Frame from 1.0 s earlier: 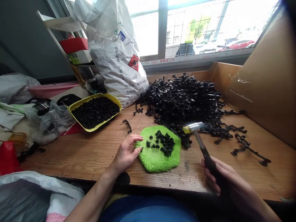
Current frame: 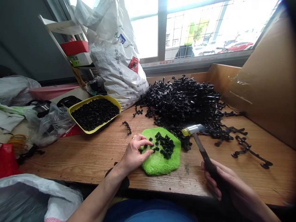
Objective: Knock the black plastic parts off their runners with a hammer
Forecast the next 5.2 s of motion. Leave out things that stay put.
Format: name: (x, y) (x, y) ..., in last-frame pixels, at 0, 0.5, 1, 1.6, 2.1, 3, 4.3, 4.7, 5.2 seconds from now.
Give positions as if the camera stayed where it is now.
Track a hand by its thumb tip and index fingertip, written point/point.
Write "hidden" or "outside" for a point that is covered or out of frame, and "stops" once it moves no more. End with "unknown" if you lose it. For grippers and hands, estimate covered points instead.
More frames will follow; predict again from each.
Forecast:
hammer with yellow tip: (203, 151) (204, 152) (205, 152) (205, 152) (203, 150) (205, 152) (199, 152) (179, 149) (159, 146)
black plastic runner: (127, 127) (127, 127) (127, 127) (127, 127) (127, 127) (121, 139) (137, 145) stops
left hand: (152, 149)/(154, 145) (149, 139)/(147, 142) (149, 150)/(148, 152) (137, 137)/(137, 140) (122, 125)/(131, 120) (121, 144)/(124, 135) (137, 139)/(135, 140) stops
right hand: (215, 166)/(205, 170) (216, 166)/(205, 170) (218, 167)/(208, 170) (214, 165)/(207, 172) (215, 165)/(207, 173) (215, 168)/(207, 171) (208, 164)/(204, 170) (190, 164)/(184, 162) (174, 156)/(176, 161)

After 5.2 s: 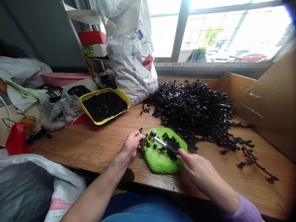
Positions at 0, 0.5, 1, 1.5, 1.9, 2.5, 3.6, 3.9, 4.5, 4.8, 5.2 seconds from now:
hammer with yellow tip: (167, 147) (177, 148) (188, 150) (183, 147) (181, 135) (175, 140) (224, 157) (221, 156) (221, 154) stops
black plastic runner: (145, 110) (145, 110) (145, 110) (145, 110) (145, 110) (145, 110) (145, 110) (145, 110) (146, 115) (140, 137) (140, 137)
left hand: (146, 137)/(142, 138) (147, 137)/(143, 139) (155, 137)/(151, 139) (154, 138)/(151, 140) (154, 139)/(150, 140) (154, 139)/(149, 140) unknown
right hand: (183, 158)/(184, 164) (189, 161)/(187, 165) (200, 163)/(195, 168) (196, 160)/(192, 165) (193, 150)/(191, 155) (189, 150)/(190, 157) (230, 173)/(224, 180) (227, 171)/(221, 178) unknown

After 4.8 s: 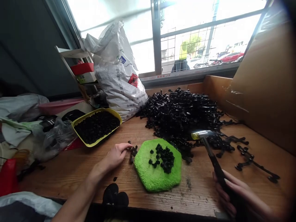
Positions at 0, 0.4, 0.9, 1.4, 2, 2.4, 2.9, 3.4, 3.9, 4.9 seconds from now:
hammer with yellow tip: (212, 157) (212, 158) (211, 157) (211, 157) (211, 160) (199, 163) (172, 160) (169, 163) (185, 156) (175, 145)
black plastic runner: (133, 152) (132, 153) (134, 155) (143, 158) (144, 159) (143, 159) (143, 159) (143, 158) (145, 157) (147, 158)
left hand: (126, 150)/(136, 147) (130, 158)/(136, 156) (134, 146)/(136, 146) (147, 152)/(145, 151) (146, 152)/(145, 151) (147, 152)/(145, 152) (146, 152)/(142, 153) (147, 152)/(142, 152) (150, 151)/(147, 152) (151, 151)/(147, 152)
right hand: (219, 174)/(217, 181) (221, 176)/(217, 181) (222, 177)/(217, 181) (220, 179)/(215, 181) (219, 178)/(215, 182) (212, 181)/(208, 187) (187, 175)/(190, 182) (186, 177)/(189, 183) (197, 172)/(204, 185) (184, 159)/(186, 168)

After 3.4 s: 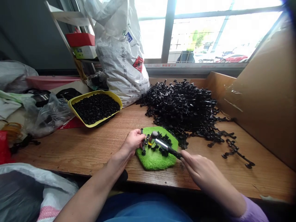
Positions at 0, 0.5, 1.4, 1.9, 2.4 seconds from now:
hammer with yellow tip: (168, 148) (184, 143) (176, 133) (168, 136) (196, 145)
left hand: (147, 137)/(143, 137) (151, 136)/(148, 137) (152, 136)/(148, 137) (154, 137)/(150, 137) (149, 136)/(148, 136)
right hand: (183, 160)/(184, 165) (194, 156)/(197, 167) (183, 145)/(184, 153) (183, 148)/(184, 153) (204, 157)/(201, 169)

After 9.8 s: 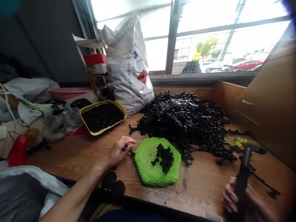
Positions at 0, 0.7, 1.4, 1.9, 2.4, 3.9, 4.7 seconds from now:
hammer with yellow tip: hidden (243, 169) (241, 167) (241, 167) (244, 167) (178, 167) (190, 175)
black plastic runner: (128, 149) (125, 158) (145, 156) (150, 156) (147, 156) (148, 158) (145, 167)
left hand: (133, 145)/(136, 143) (131, 155)/(125, 158) (150, 152)/(146, 151) (156, 156)/(151, 155) (151, 153)/(147, 152) (153, 151)/(147, 150) (149, 159)/(147, 157)

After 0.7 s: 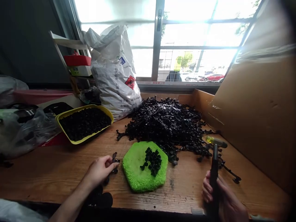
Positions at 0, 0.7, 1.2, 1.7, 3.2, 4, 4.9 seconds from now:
hammer with yellow tip: (215, 162) (213, 161) (214, 161) (215, 161) (165, 169) (176, 174) (173, 178)
black plastic runner: (112, 166) (133, 161) (139, 161) (135, 161) (136, 163) (133, 172) (137, 176)
left hand: (118, 162)/(112, 167) (138, 157)/(134, 156) (144, 160)/(140, 160) (139, 157)/(135, 157) (142, 156)/(136, 155) (138, 164)/(135, 162) (143, 168)/(140, 167)
right hand: (215, 178)/(209, 176) (213, 177)/(208, 176) (215, 177)/(208, 174) (216, 179)/(210, 175) (179, 185)/(181, 189) (187, 192)/(188, 197) (187, 197)/(185, 199)

